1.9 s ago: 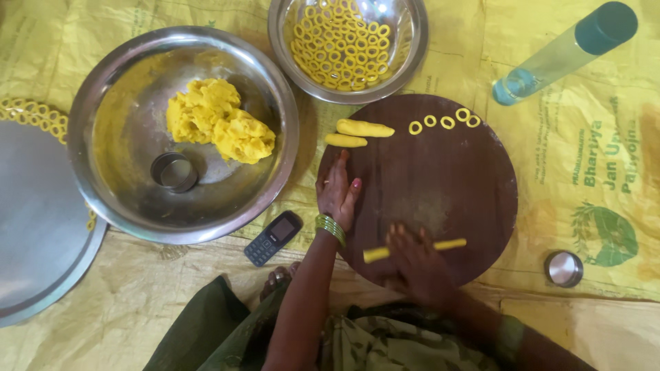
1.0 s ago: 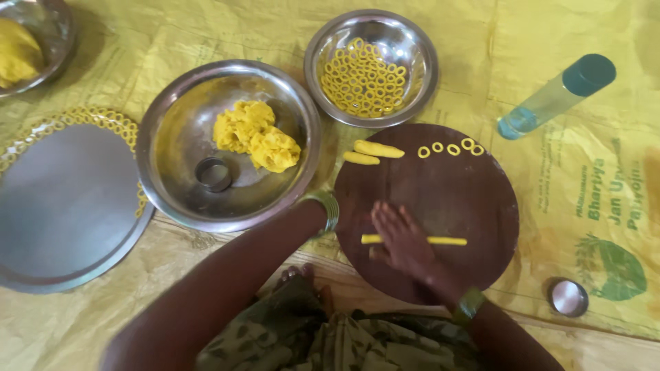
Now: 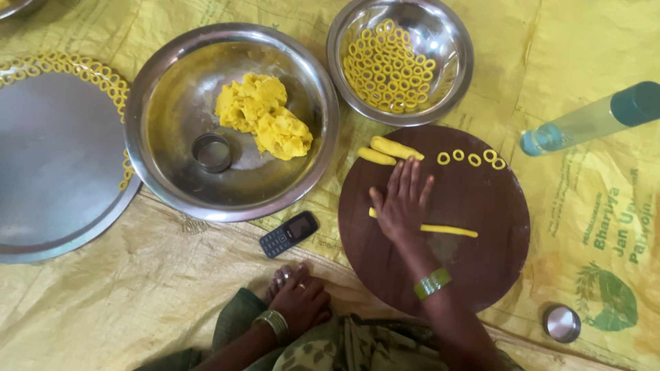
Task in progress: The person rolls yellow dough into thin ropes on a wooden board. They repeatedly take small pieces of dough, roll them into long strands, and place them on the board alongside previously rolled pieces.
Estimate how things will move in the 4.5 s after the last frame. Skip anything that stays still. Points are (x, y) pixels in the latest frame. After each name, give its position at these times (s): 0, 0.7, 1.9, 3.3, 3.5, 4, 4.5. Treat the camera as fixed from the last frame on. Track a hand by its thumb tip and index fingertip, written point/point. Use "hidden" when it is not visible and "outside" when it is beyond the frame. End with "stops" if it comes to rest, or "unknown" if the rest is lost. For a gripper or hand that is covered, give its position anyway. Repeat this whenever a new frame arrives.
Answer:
long yellow dough rope: (424, 227) (423, 241) (416, 224) (486, 266) (508, 269) (468, 256) (463, 257)
short yellow dough rope: hidden hidden hidden (418, 206) (394, 186) stops
left hand: (330, 315)/(323, 300) (330, 318)/(324, 302) (326, 310)/(329, 294) (411, 203)/(413, 190) (365, 179)/(351, 166) (386, 230)/(387, 214) (348, 312)/(354, 294)
right hand: (372, 189)/(401, 162) (350, 241)/(361, 201) (401, 234)/(425, 202) (494, 264)/(494, 251) (517, 267)/(518, 252) (480, 267)/(488, 258) (492, 267)/(496, 261)

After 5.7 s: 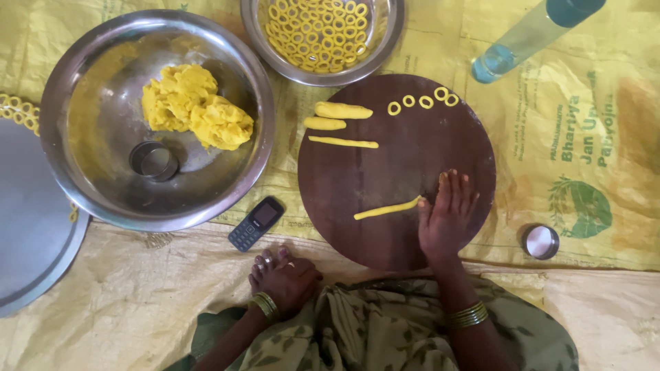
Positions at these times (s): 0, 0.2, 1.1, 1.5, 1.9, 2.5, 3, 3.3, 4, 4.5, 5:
long yellow dough rope: (392, 208) (388, 202) (397, 233) (390, 205) (398, 224) (406, 196) (405, 223) (406, 187) (403, 207) (402, 219) (393, 187)
right hand: (413, 197)/(437, 173) (385, 169)/(412, 142) (484, 183)/(506, 163) (389, 150)/(421, 125) (403, 189)/(434, 163) (415, 144)/(449, 120) (428, 187)/(463, 167) (405, 136)/(441, 108) (376, 187)/(401, 157) (357, 240)/(370, 195) (339, 159)/(362, 120)

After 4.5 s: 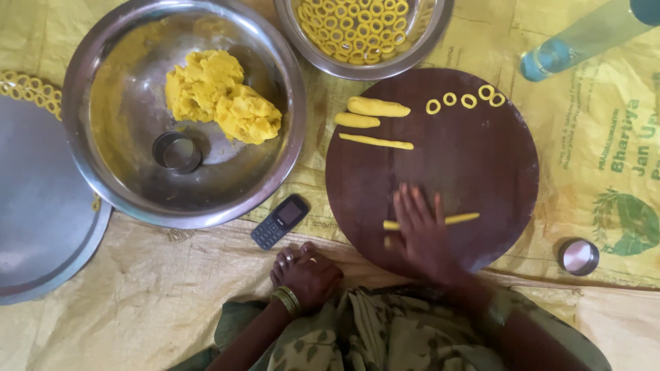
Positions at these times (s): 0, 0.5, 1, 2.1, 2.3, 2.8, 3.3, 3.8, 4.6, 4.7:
long yellow dough rope: (431, 222) (425, 188) (428, 239) (413, 187) (408, 186) (421, 185) (435, 211) (445, 165) (432, 210) (438, 187)
right hand: (383, 241)/(399, 195) (369, 156)/(395, 115) (364, 281)/(373, 232) (331, 181)/(353, 138) (394, 159)/(411, 129) (456, 198)/(460, 188) (469, 210)/(479, 194) (411, 128)/(455, 101) (401, 198)/(432, 165) (420, 146)/(456, 118)

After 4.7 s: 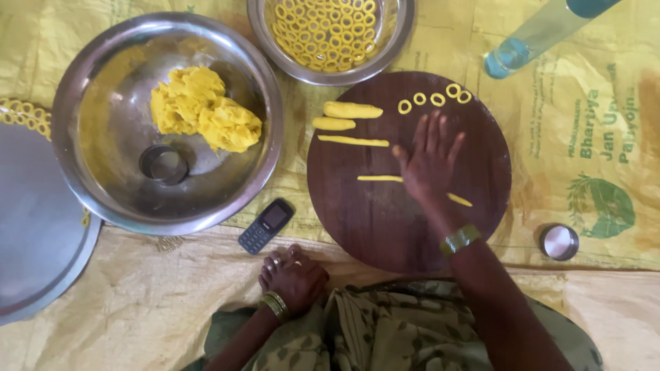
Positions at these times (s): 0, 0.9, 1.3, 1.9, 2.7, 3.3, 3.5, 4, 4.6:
long yellow dough rope: (416, 183) (412, 172) (399, 220) (396, 231) (400, 205) (399, 199) (391, 228) (405, 187) (405, 184)
right hand: (395, 146)/(427, 116) (391, 128)/(422, 98) (374, 214)/(390, 184) (336, 211)/(355, 171) (343, 179)/(366, 140) (392, 178)/(421, 144) (372, 235)/(392, 198) (398, 155)/(427, 120) (405, 147)/(430, 116)

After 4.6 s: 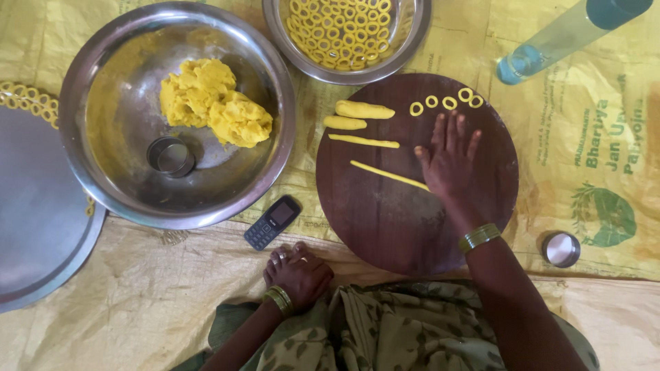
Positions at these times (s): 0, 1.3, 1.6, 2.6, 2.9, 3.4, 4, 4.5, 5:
long yellow dough rope: (415, 182) (411, 180) (401, 207) (395, 214) (410, 175) (392, 215) (398, 211) (415, 167) (403, 190)
right hand: (417, 146)/(443, 115) (416, 171)/(444, 136) (396, 221)/(415, 183) (429, 223)/(448, 188) (446, 155)/(484, 121) (413, 222)/(433, 183) (406, 243)/(421, 196) (443, 157)/(478, 118) (431, 181)/(455, 145)

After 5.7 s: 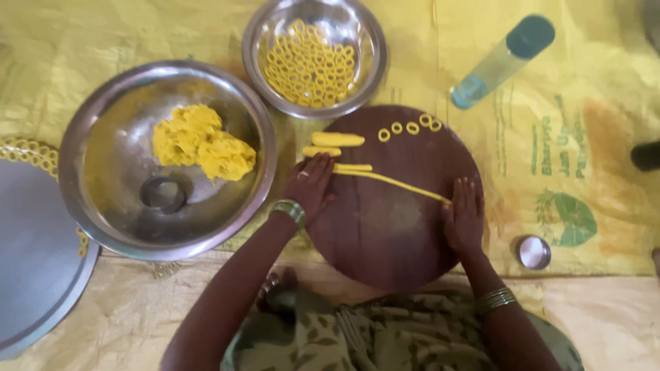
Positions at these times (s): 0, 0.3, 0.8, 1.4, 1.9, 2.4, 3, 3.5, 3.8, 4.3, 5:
long yellow dough rope: (396, 183) (395, 197) (388, 197) (392, 192) (391, 193) (391, 198) (389, 195) (400, 215) (403, 215) (400, 210) (399, 230)
short yellow dough rope: (340, 167) (337, 180) (340, 183) (342, 182) (334, 209) (340, 166) stops
left hand: (333, 197)/(331, 160) (357, 195)/(352, 154) (328, 207)/(312, 169) (341, 225)/(339, 192) (339, 233)/(336, 200) (337, 167)/(344, 157) (328, 188)/(324, 183) (345, 222)/(341, 217) (341, 221)/(337, 212) (307, 301)/(312, 283) (301, 314)/(305, 300)
right hand: (447, 201)/(460, 179) (447, 173)/(464, 159) (419, 230)/(436, 201) (426, 229)/(445, 207) (426, 228)/(449, 207) (424, 231)/(449, 210) (432, 227)/(436, 217) (458, 219)/(460, 210) (472, 213)/(475, 203) (444, 209)/(451, 195) (324, 253)/(337, 207)

